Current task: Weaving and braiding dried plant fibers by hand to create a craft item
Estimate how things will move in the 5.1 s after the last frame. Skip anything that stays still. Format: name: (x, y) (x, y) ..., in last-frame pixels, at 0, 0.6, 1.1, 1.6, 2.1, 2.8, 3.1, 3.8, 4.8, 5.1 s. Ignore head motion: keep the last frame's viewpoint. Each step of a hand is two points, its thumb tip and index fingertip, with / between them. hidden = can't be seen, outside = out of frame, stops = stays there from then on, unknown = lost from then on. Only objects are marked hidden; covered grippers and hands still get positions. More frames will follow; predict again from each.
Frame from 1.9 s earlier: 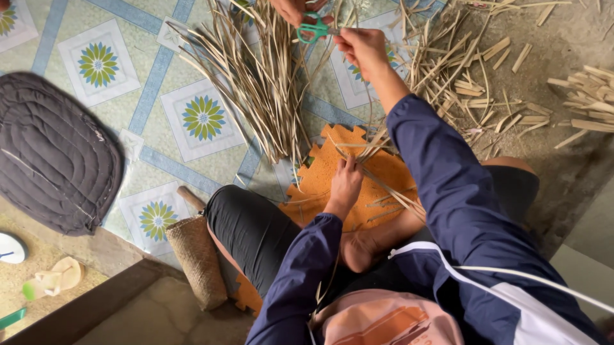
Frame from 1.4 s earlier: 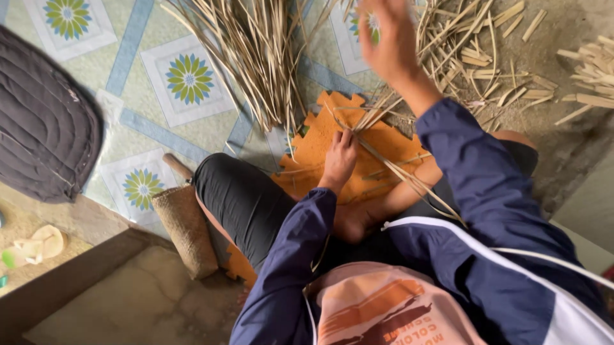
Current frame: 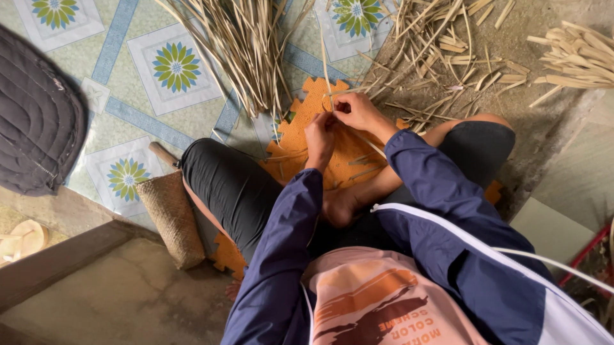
partly woven piece of dried fiber strips: (333, 110) (341, 120) (341, 118) (338, 116) (339, 117) (338, 116) (340, 117) (340, 117) (339, 117) (337, 122)
right hand: (333, 113)/(333, 108) (347, 126)/(345, 120) (345, 124)/(345, 119) (342, 122)/(340, 114) (341, 122)/(339, 113) (341, 124)/(338, 116) (343, 123)/(344, 119) (340, 123)/(341, 117) (366, 128)/(346, 122) (365, 192)/(341, 189)

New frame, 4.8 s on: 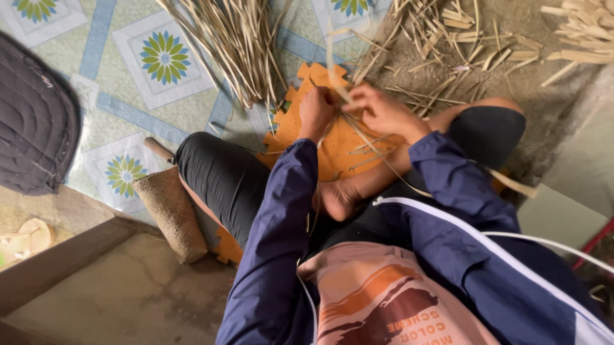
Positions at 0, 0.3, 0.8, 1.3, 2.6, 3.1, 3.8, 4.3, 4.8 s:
left hand: (339, 107)/(333, 103) (339, 109)/(333, 105) (335, 113)/(331, 107) (332, 114)/(332, 107) (338, 109)/(338, 106) (338, 109)/(338, 109) (340, 122)/(343, 108) (345, 124)/(346, 108) (338, 128)/(344, 114)
right hand: (366, 116)/(346, 110) (366, 185)/(341, 180) (338, 118)/(337, 108) (339, 122)/(339, 110) (352, 95)/(368, 71) (345, 110)/(344, 103) (350, 99)/(354, 82) (350, 95)/(354, 91) (342, 104)/(340, 102)

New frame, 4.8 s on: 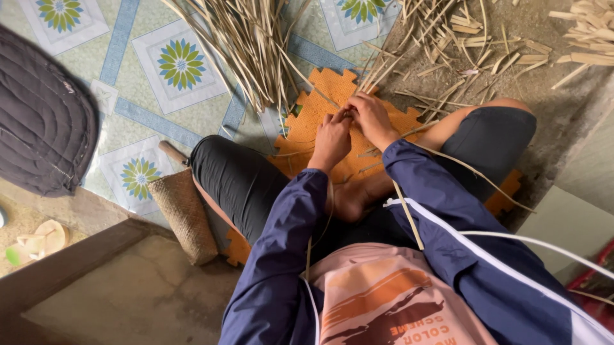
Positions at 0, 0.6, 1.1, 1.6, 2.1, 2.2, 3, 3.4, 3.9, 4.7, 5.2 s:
single dried fiber strip: hidden hidden (336, 27) (330, 88) (347, 86) (346, 79) (349, 71) hidden hidden hidden hidden
left hand: (345, 135)/(351, 121) (235, 110)/(237, 114) (339, 86)/(338, 80) (337, 107)/(338, 97) (336, 92)/(329, 83) (318, 78)/(308, 66) (345, 120)/(351, 105) (336, 106)/(336, 101) (341, 105)/(338, 102) (338, 112)/(338, 110) (338, 111)/(336, 110)
right hand: (349, 111)/(347, 109) (345, 110)/(341, 110) (345, 110)/(345, 108) (344, 109)/(344, 97) (345, 113)/(340, 110) (343, 113)/(342, 113) (352, 115)/(346, 108) (347, 111)/(348, 95) (354, 113)/(340, 103) (349, 110)/(344, 94) (347, 114)/(341, 105)

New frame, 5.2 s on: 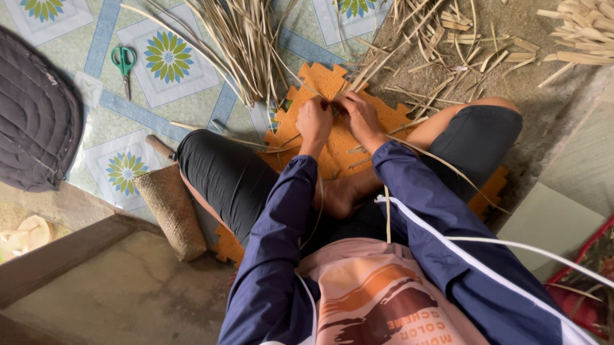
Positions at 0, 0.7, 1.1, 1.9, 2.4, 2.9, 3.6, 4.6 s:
left hand: (329, 108)/(327, 107) (334, 117)/(331, 109) (329, 118)/(330, 109) (337, 122)/(334, 109) (338, 120)/(334, 110) (336, 120)/(333, 107) (321, 93)/(315, 88) (330, 108)/(333, 107)
right hand: (337, 111)/(331, 102) (337, 107)/(329, 100) (350, 106)/(329, 98) (334, 104)/(336, 102) (340, 108)/(335, 102) stops

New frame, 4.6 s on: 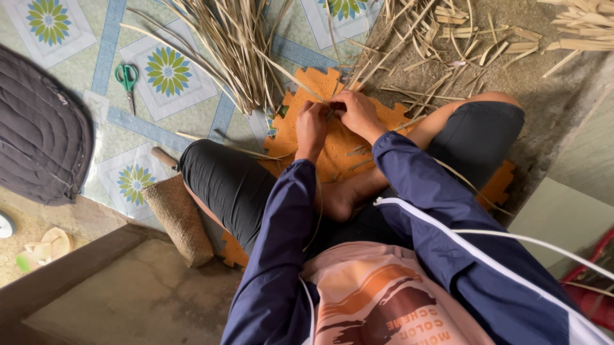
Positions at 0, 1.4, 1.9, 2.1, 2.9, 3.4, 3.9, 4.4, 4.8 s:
left hand: (326, 110)/(329, 108) (332, 117)/(332, 103) stops
right hand: (335, 112)/(330, 101) (371, 171)/(354, 163) (346, 106)/(334, 98) (343, 107)/(333, 99) (345, 107)/(332, 101) (346, 102)/(333, 104) (335, 97)/(328, 100) (341, 91)/(332, 97) (340, 93)/(333, 98)

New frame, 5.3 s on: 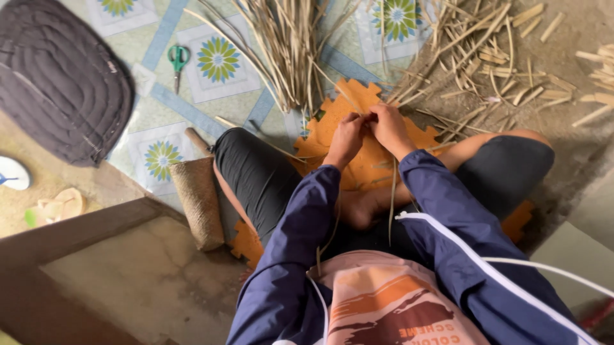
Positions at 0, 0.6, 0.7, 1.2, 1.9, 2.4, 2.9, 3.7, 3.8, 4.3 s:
single dried fiber strip: hidden hidden hidden (271, 85) (335, 50) (358, 51) (369, 81) (373, 104) (373, 104) hidden
left hand: (367, 126)/(369, 117) (288, 105)/(285, 108) (287, 105)/(286, 109) (291, 106)/(277, 102) (362, 104)/(366, 102) (364, 113)/(364, 104) (362, 105)/(368, 109) (356, 109)/(355, 110) (358, 111)/(355, 113) (362, 110)/(357, 115)
right hand: (370, 121)/(368, 115) (365, 123)/(363, 120) (365, 122)/(363, 119) (366, 122)/(364, 119) (368, 121)/(367, 118) (367, 122)/(370, 114) (368, 121)/(369, 117) (370, 121)/(368, 110) (371, 121)/(369, 109) (368, 119)/(364, 103)

